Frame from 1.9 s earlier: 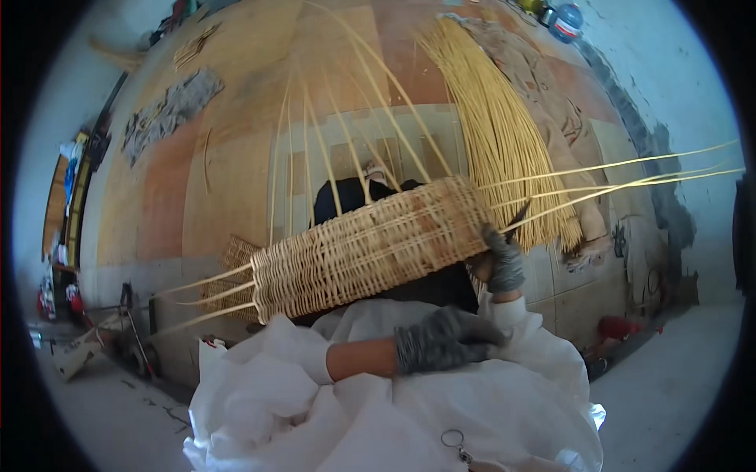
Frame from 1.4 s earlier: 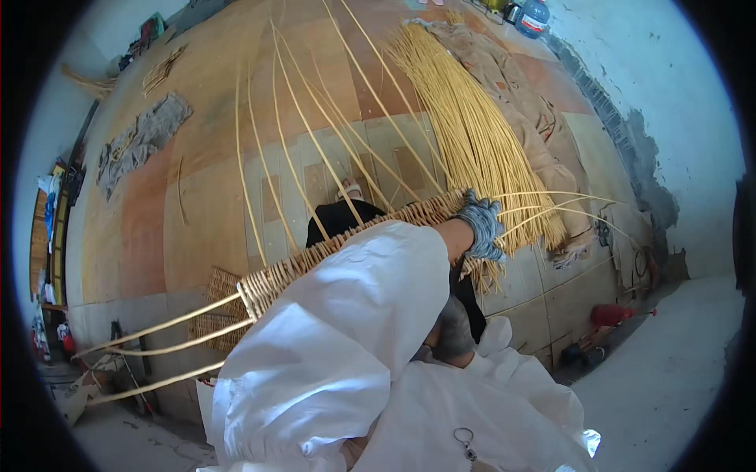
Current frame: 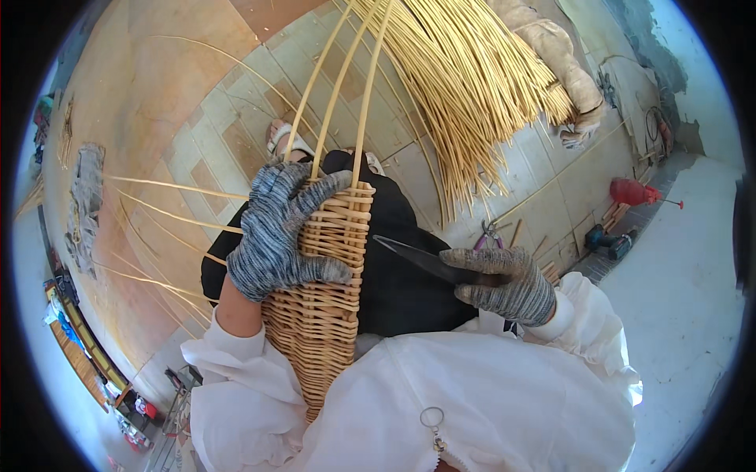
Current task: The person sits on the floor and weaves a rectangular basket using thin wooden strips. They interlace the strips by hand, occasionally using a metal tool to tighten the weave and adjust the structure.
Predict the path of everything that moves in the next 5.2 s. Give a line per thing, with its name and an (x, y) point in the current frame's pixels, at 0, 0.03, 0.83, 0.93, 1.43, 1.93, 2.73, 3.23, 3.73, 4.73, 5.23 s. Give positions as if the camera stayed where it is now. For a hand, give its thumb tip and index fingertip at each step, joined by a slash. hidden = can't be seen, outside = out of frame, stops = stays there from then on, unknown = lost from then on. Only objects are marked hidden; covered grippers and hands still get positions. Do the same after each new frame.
woven wicker panel: (317, 301) (316, 302) (313, 301) (314, 300) (316, 300) (317, 300) (319, 305) (318, 288) (301, 331) stops
metal awl with wooden handle: (443, 267) (441, 267) (436, 252) (433, 250) (422, 251) (392, 276) (408, 251) (408, 251) (477, 290) (445, 220) (453, 132)
left hand: (349, 278)/(340, 179) (349, 277)/(339, 179) (349, 274)/(340, 177) (349, 272)/(338, 176) (346, 271)/(334, 180) (348, 277)/(339, 187) (352, 282)/(344, 190) (340, 246)/(327, 170) (359, 355)/(335, 306) outside (350, 452)/(348, 453)
right hand: (458, 299)/(447, 257) (458, 299)/(447, 256) (463, 271)/(438, 238) (460, 263)/(430, 228) (445, 264)/(421, 237) (427, 265)/(395, 242) (434, 261)/(411, 234) (425, 238)/(404, 209) (439, 293)/(447, 262) (470, 217)/(464, 180) (480, 157)/(463, 125)

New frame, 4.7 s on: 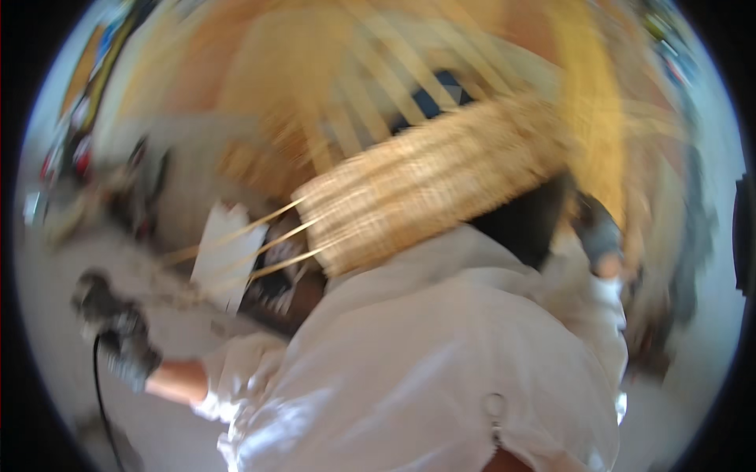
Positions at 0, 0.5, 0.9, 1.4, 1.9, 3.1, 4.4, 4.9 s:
woven wicker panel: (435, 177) (435, 177) (435, 177) (435, 177) (435, 177) (477, 160) (482, 166) (506, 163)
metal awl with wooden handle: (573, 195) (584, 174) (584, 175) (586, 177) (576, 184) (594, 190) stops
black cable: (98, 372) (200, 388) (178, 369) (178, 369) (178, 369) hidden hidden hidden
handful of wicker strips: hidden hidden hidden hidden hidden (558, 194) (630, 202) (714, 200)
left hand: (86, 303)/(89, 285) (237, 358)/(233, 357) (287, 336)/(283, 336) (284, 288)/(272, 272) (297, 310)/(285, 299) (537, 170)/(559, 122) (541, 160)/(561, 119) (570, 32)/(573, 38)
right hand: (570, 215)/(580, 195) (578, 203)/(581, 182) (576, 199)/(580, 182) (579, 200)/(584, 183) (568, 202)/(575, 171) (546, 200)/(560, 198) (606, 288)/(602, 293) unknown

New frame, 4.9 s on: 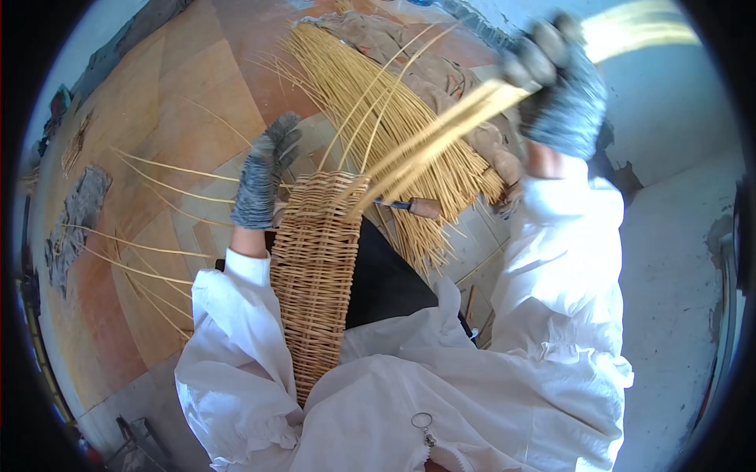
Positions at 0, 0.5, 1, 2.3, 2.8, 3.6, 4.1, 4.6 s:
woven wicker panel: (317, 274) (321, 272) (333, 255) (324, 271) (324, 274) (327, 277) (327, 273) (329, 271)
metal awl with wooden handle: (409, 206) (409, 206) (409, 206) (409, 206) (398, 209) (402, 221) (407, 216) (411, 227)
handful of wicker strips: (490, 100) (336, 98) (296, 101) (354, 138) (348, 144) (351, 150) (350, 143) (350, 143)
long wicker strip: hidden hidden (503, 213) (466, 202) (453, 198) (458, 206) stops
left hand: (266, 131)/(287, 115) (336, 181)/(345, 168) (320, 164)/(320, 163) (352, 231)/(350, 185) (350, 233)/(349, 187) (358, 236)/(355, 188) stops
right hand: (576, 40)/(571, 66) (322, 96)/(314, 111) (477, 234)/(460, 231) (450, 221)/(455, 219) (413, 230)/(419, 226) (409, 236)/(419, 231) (405, 225)/(409, 211) (415, 234)/(411, 222)

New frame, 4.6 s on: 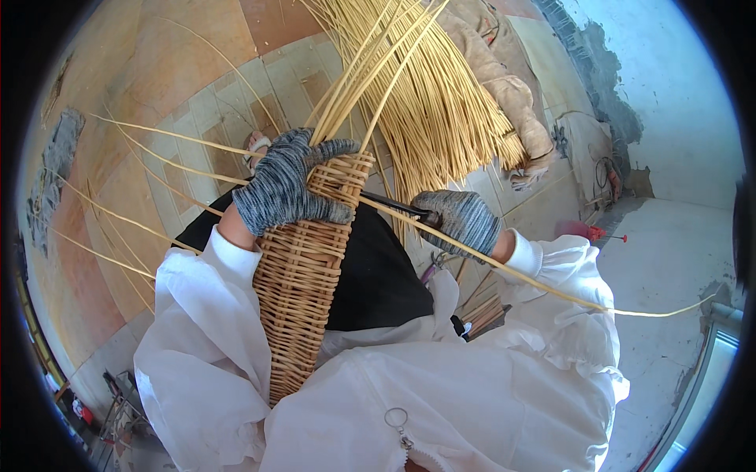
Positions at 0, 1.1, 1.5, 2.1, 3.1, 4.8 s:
woven wicker panel: (302, 265) (318, 252) (318, 260) (282, 256) (294, 254) (298, 257)
metal awl with wooden handle: (416, 212) (437, 226) (437, 226) (469, 261) (399, 270) (394, 239)
handful of wicker strips: (348, 88) (368, 112) (362, 84) (316, 82) (331, 92) (337, 83)
long wicker strip: (508, 269) (491, 260) (550, 211) (514, 230) stops
left hand: (344, 220)/(347, 145) (356, 242)/(368, 162) (361, 230)/(365, 149) (315, 208)/(312, 136) (328, 217)/(337, 137) (334, 204)/(338, 139)
right hand: (421, 227)/(417, 208) (578, 295)/(518, 275) (586, 228)/(489, 243) (463, 287)/(459, 269) (414, 297)/(402, 259) (398, 255)/(372, 224)

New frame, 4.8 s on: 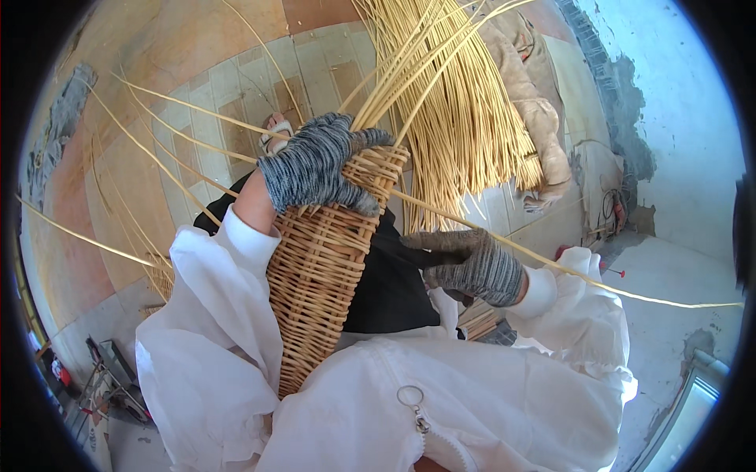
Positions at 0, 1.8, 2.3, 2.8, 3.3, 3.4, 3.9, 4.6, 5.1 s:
metal awl with wooden handle: (425, 256) (466, 258) (466, 258) (466, 258) (466, 258) (466, 258) (462, 303) (413, 303) (428, 279)
handful of wicker strips: (390, 83) (371, 95) (364, 101) (363, 106) (368, 91) (361, 82) (344, 94) (340, 137) (350, 136)
long wicker strip: hidden (519, 305) (526, 299) (539, 289) (593, 230) (572, 257) (521, 257) stops
left hand: (368, 210)/(379, 141) (349, 259)/(370, 170) (357, 254)/(370, 169) (358, 263)/(371, 173) (372, 242)/(374, 149) (362, 218)/(365, 152) (341, 220)/(336, 154) (335, 312)/(338, 205) (343, 302)/(349, 203)
right hand: (429, 273)/(406, 238) (503, 296)/(486, 287) (499, 291)/(495, 275) (599, 306)/(569, 293) (672, 278)/(580, 287) (588, 322)/(528, 263) (463, 324)/(453, 291) (425, 331)/(414, 295) (446, 303)/(420, 272)

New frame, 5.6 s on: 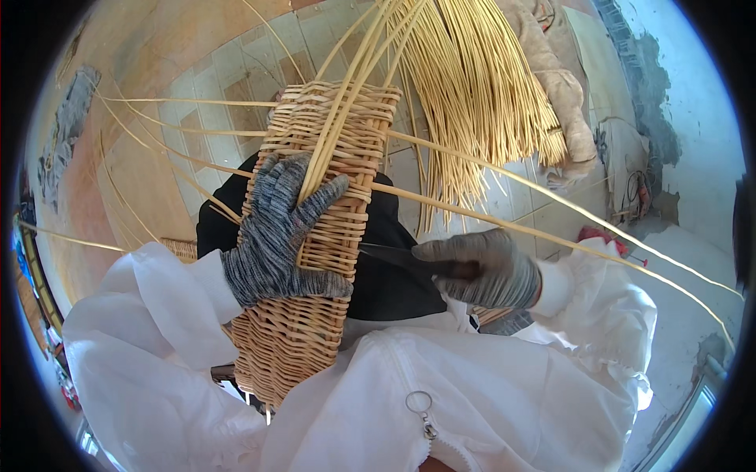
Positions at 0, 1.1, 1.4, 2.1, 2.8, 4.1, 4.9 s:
woven wicker panel: (313, 242) (312, 291) (310, 287) (312, 258) (316, 255) (317, 242) (311, 248)
metal awl with wooden handle: (425, 263) (441, 242) (441, 242) (441, 242) (441, 242) (440, 228) (425, 290)
handful of wicker strips: (343, 106) (329, 72) (403, 79) (334, 73) (325, 80) (328, 77) (315, 129)
long wicker strip: hidden hidden (508, 88) (541, 261) (577, 253) (569, 239) (569, 239)
left hand: (344, 288)/(341, 182) (315, 235)/(282, 140) (337, 229)/(333, 151) (349, 250)/(337, 152) (353, 248)/(343, 155) (333, 208)/(336, 154) (336, 304)/(329, 199)
right hand: (442, 285)/(416, 255) (357, 211)/(364, 138) (429, 177)/(428, 166) (505, 253)/(483, 233) (634, 297)/(617, 275) (454, 242)/(445, 223) (435, 319)/(425, 278)

